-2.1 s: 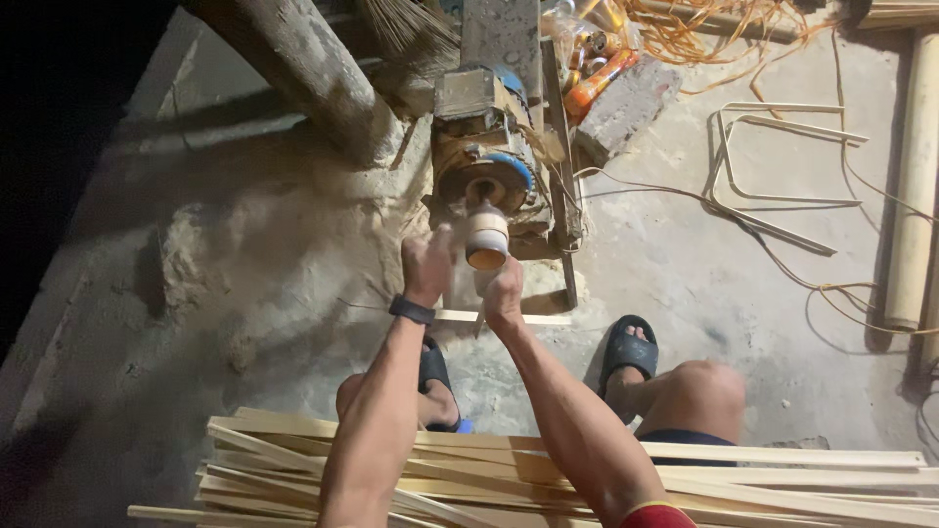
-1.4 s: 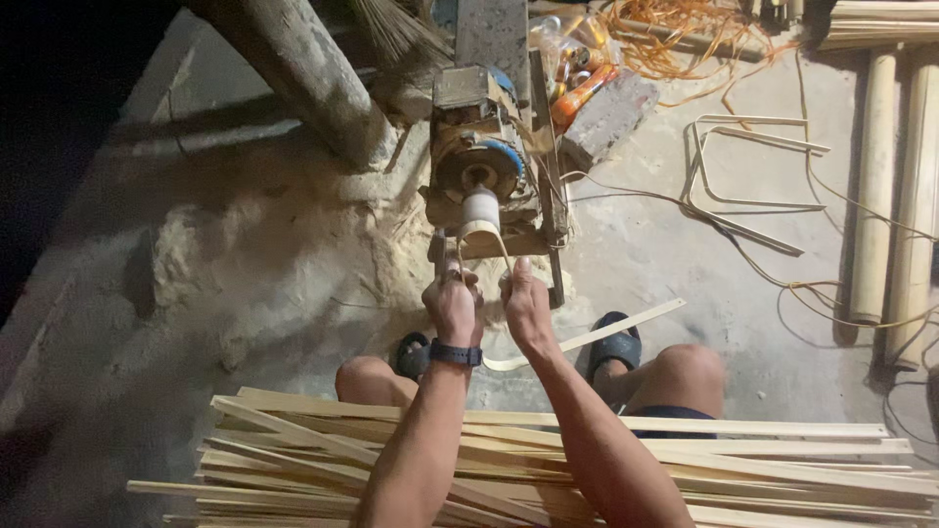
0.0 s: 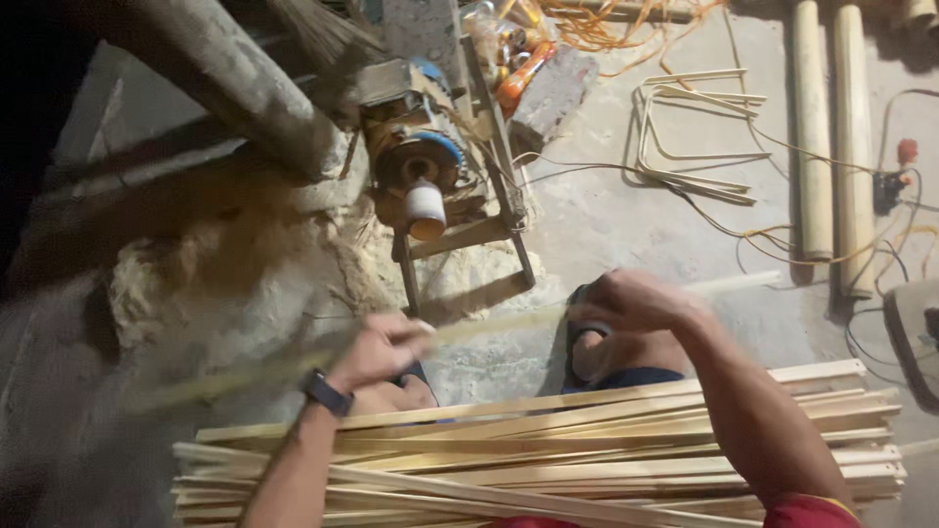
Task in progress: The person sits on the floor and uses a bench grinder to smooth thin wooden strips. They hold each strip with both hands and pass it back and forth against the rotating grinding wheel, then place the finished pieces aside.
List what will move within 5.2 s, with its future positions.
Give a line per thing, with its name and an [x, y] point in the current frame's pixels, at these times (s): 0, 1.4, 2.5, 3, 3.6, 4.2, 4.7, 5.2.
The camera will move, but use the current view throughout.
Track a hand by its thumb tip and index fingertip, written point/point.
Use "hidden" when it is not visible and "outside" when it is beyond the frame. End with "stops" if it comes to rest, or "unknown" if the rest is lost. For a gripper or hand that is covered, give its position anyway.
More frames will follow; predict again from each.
thin wooden strip: [455, 334] [278, 228] [392, 266] [420, 287] [427, 165] [407, 240] [367, 213] [337, 219]
left hand: [428, 347]/[431, 341] [373, 186]/[366, 201] [407, 227]/[411, 243] [420, 259]/[439, 263] [321, 262]/[332, 258] [352, 192]/[336, 201] [360, 172]/[349, 205] [363, 177]/[356, 197]
right hand: [571, 307]/[570, 312] [494, 214]/[491, 237] [475, 234]/[460, 259] [485, 245]/[476, 281] [588, 178]/[590, 159] [500, 205]/[511, 221] [471, 187]/[501, 228] [481, 197]/[485, 230]

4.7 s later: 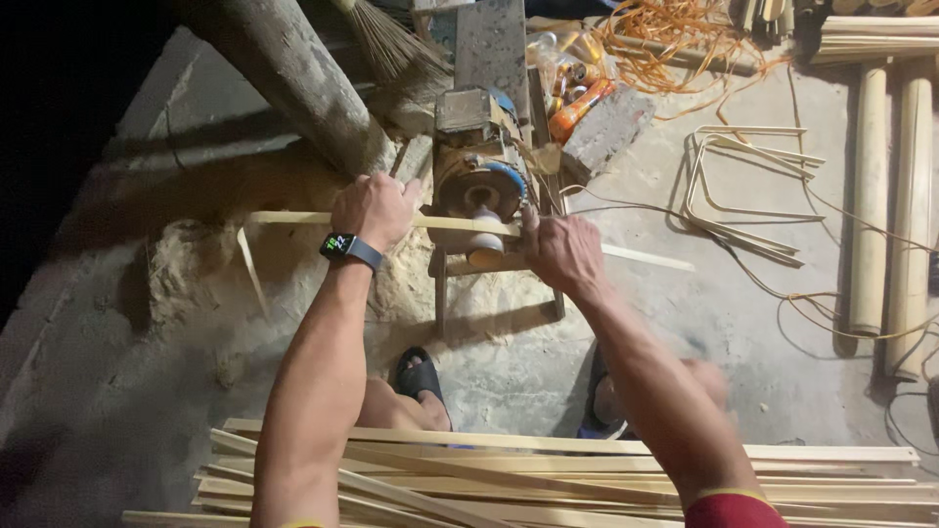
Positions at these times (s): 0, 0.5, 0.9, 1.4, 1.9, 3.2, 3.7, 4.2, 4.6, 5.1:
thin wooden strip: [418, 221] [387, 225] [392, 234] [415, 259] [435, 293] [792, 229] [695, 228] stops
thin wooden strip: hidden hidden hidden hidden hidden hidden [486, 342] [358, 240] [342, 230] [331, 232]
left hand: [416, 180]/[399, 210] [418, 185]/[407, 204] [428, 193]/[417, 209] [443, 221]/[436, 247] [460, 258]/[455, 249] [523, 464]/[512, 455] [469, 351]/[467, 330] [447, 210]/[425, 230] [422, 205]/[398, 208] [422, 207]/[410, 221]
right hand: [524, 209]/[546, 253] [531, 219]/[528, 252] [521, 240]/[507, 273] [512, 248]/[485, 262] [514, 253]/[492, 276] [753, 231]/[791, 221] [615, 329]/[622, 335] [566, 223]/[582, 253] [539, 227]/[555, 258] [542, 234]/[539, 260]

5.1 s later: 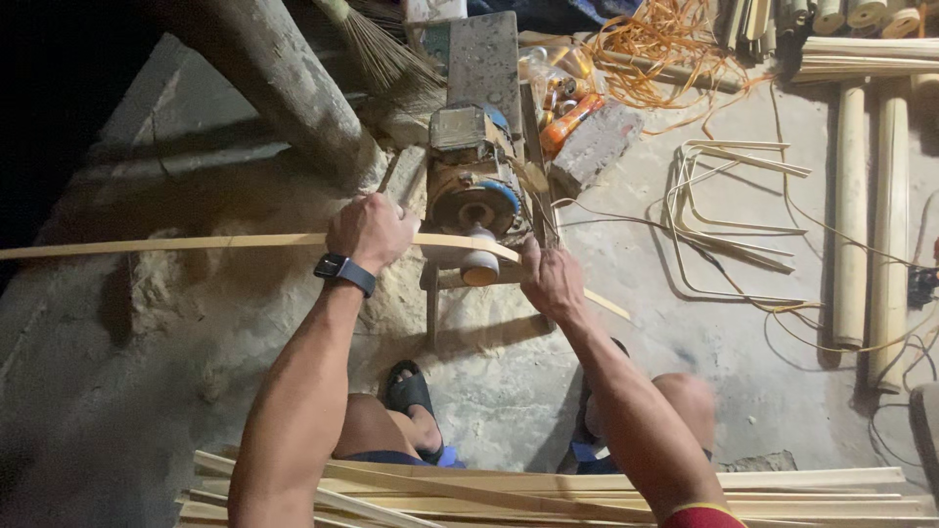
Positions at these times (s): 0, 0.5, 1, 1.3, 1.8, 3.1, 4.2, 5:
thin wooden strip: [320, 239] [325, 246] [373, 279] [410, 282] [441, 317] [424, 235] [376, 229] [388, 241]
left hand: [410, 214]/[399, 228] [428, 214]/[418, 223] [438, 230]/[428, 254] [438, 250]/[440, 268] [450, 277]/[458, 285] [431, 205]/[405, 227] [410, 202]/[401, 220] [428, 210]/[421, 231]
right hand: [529, 242]/[526, 267] [514, 263]/[497, 290] [503, 270]/[479, 276] [505, 265]/[479, 279] [514, 278]/[497, 308] [538, 234]/[547, 251] [528, 241]/[522, 263] [496, 269]/[473, 276]

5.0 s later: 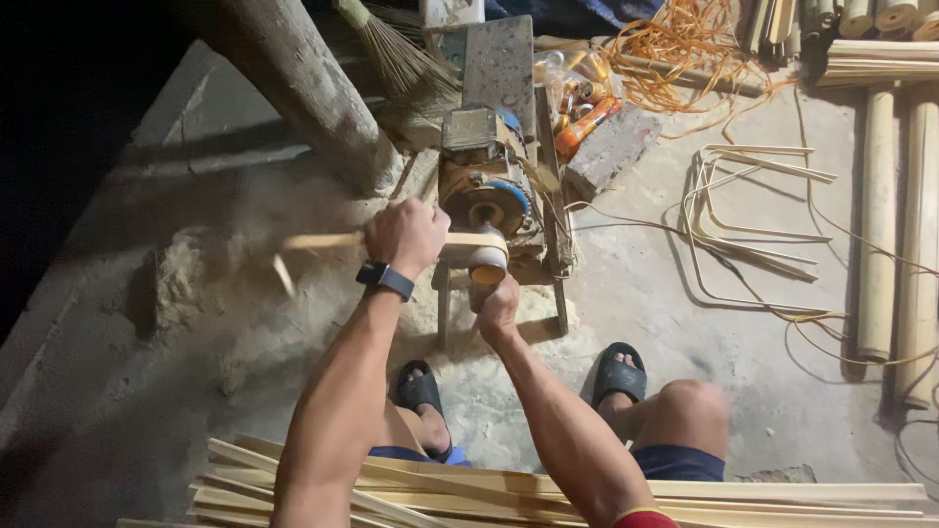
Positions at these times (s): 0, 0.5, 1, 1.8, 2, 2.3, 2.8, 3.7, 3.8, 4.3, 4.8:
thin wooden strip: [399, 239] [421, 274] [444, 309] [633, 285] [745, 233] [657, 224] stops
thin wooden strip: hidden hidden hidden hidden hidden [539, 435] [403, 278] [331, 228] [331, 228] [339, 238] [377, 275]
left hand: [439, 209]/[432, 229] [444, 240]/[445, 265] [460, 271]/[461, 268] [574, 328]/[562, 317] [523, 459]/[514, 435] [501, 435]/[494, 439] [454, 259]/[436, 276] [403, 206]/[395, 219] [406, 206]/[397, 227] [430, 206]/[421, 222] [438, 230]/[431, 256]
right hand: [506, 269]/[482, 275] [515, 257]/[493, 275] [519, 264]/[500, 292] [661, 285]/[677, 285] [733, 245]/[760, 239] [612, 335]/[612, 324] [592, 267]/[599, 283] [540, 231]/[552, 265] [542, 234]/[549, 261] [528, 255]/[513, 281] [520, 263]/[494, 275]

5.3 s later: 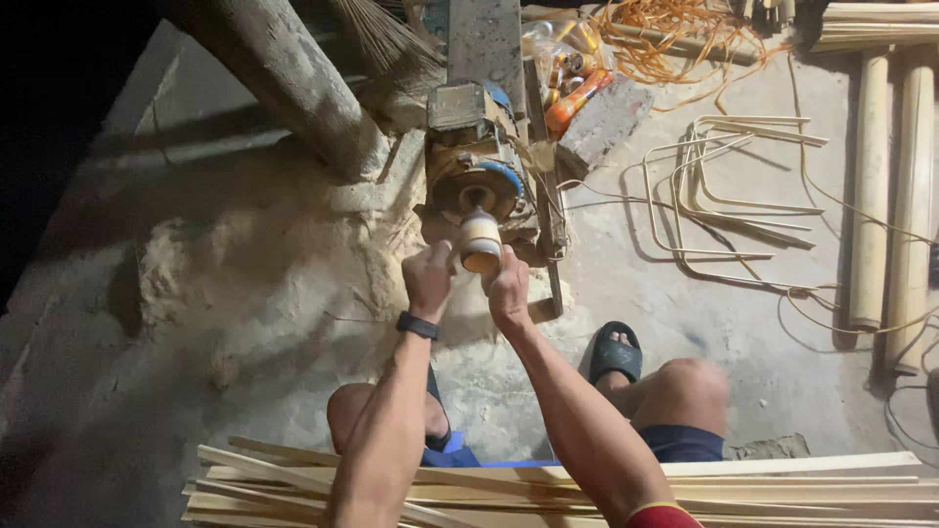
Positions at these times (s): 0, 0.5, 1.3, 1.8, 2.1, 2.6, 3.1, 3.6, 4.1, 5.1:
thin wooden strip: [425, 285] [468, 306] [449, 228] [390, 215] [367, 217] [370, 214] [377, 215] [387, 251] [419, 279] [561, 261]
left hand: [443, 245]/[450, 265] [454, 275]/[468, 287] [392, 214]/[377, 242] [390, 185]/[377, 214] [393, 188]/[383, 203] [411, 185]/[402, 211] [425, 184]/[414, 197] [422, 210]/[419, 243] [438, 237]/[448, 251] [524, 274]/[523, 268]
right hand: [510, 250]/[490, 271] [526, 255]/[511, 295] [543, 254]/[557, 251] [525, 214]/[534, 240] [527, 215]/[532, 243] [534, 233]/[530, 259] [506, 253]/[488, 272] [503, 256]/[485, 273] [507, 248]/[489, 270] [585, 282]/[598, 263]

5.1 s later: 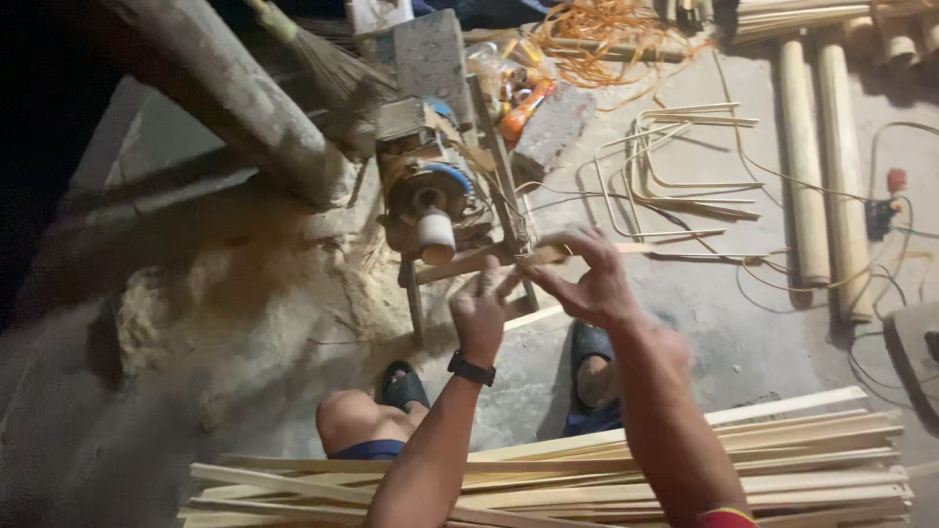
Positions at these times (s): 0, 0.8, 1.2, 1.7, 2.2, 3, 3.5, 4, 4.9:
thin wooden strip: [528, 258] [610, 187] stops
thin wooden strip: hidden [528, 438] [504, 400] [399, 285] [307, 235] [288, 240] [290, 255] [356, 283] [439, 314]
thin wooden strip: hidden hidden [535, 408] [556, 402] stops
left hand: [491, 272]/[489, 267] [483, 468]/[483, 450] [475, 406]/[469, 405] [415, 278]/[414, 280] [378, 203]/[359, 224] [359, 206]/[349, 218] [378, 211]/[374, 226] [401, 233]/[395, 257] [418, 276]/[431, 285]
right hand: [540, 268]/[550, 249] [558, 360]/[558, 342] [562, 380]/[570, 382] [534, 256]/[543, 267] [487, 211]/[497, 233] [482, 216]/[500, 249] [483, 237]/[479, 268] [475, 248]/[453, 272] [488, 249]/[476, 285]

